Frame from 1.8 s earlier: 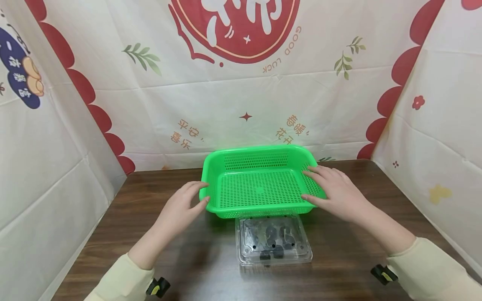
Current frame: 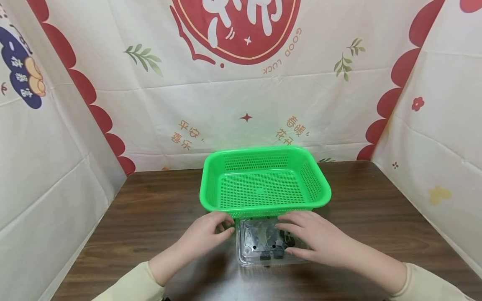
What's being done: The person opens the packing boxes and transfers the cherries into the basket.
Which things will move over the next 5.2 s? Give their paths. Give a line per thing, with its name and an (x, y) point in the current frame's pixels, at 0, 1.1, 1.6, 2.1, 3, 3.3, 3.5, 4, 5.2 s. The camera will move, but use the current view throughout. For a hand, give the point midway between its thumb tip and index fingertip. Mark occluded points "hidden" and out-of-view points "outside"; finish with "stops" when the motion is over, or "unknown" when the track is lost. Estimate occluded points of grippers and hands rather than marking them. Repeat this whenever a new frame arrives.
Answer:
clear plastic clamshell box of cherries: (273, 241) (272, 241) (272, 242) (273, 245) (274, 246) (272, 247) (272, 248) (272, 250) (277, 256)
left hand: (241, 227) (244, 228) (248, 226) (252, 229) (250, 230) (250, 231) (249, 233) (247, 232) (252, 245)
right hand: (288, 238) (289, 251) (290, 251) (293, 253) (294, 256) (294, 258) (295, 258) (298, 259) (309, 251)

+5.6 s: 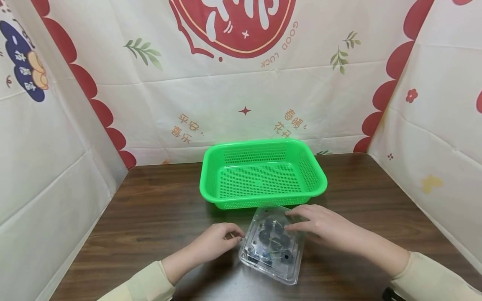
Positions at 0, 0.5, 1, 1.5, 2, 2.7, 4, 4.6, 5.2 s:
left hand: (250, 239) (254, 242) (258, 244) (257, 244) (256, 242) (258, 247) (264, 261) stops
right hand: (303, 230) (300, 223) (300, 219) (299, 219) (294, 225) (274, 253) (265, 260) stops

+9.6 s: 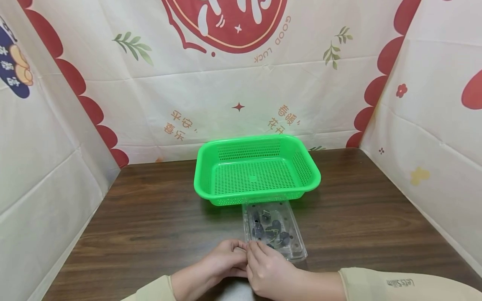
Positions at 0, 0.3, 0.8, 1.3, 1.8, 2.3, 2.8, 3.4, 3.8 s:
left hand: (259, 255) (258, 253) (257, 246) (255, 240) (249, 229) (246, 218) (247, 210) (250, 206) (252, 205)
right hand: (257, 263) (260, 261) (260, 254) (268, 254) (279, 234) (283, 225) (279, 216) (276, 218) (276, 218)

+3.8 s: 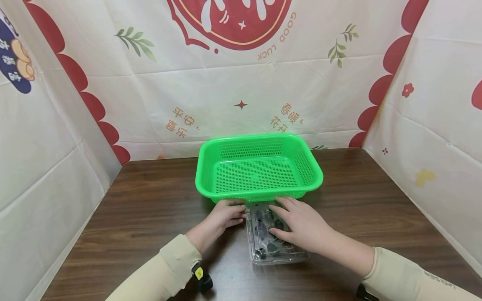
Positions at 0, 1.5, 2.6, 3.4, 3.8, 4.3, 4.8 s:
right hand: (278, 218) (280, 220) (260, 261) (263, 263) (264, 262) (263, 264) (265, 253)

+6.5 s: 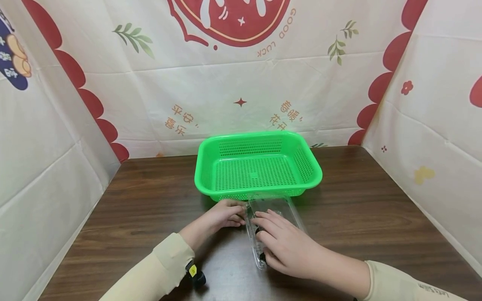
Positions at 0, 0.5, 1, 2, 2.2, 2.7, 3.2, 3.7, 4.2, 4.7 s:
left hand: (254, 207) (255, 217) (256, 222) (250, 222) (250, 223) (249, 228) stops
right hand: (271, 243) (273, 244) (272, 244) (296, 233) (304, 231) (327, 229) (338, 230) (344, 230) (350, 225) (351, 226)

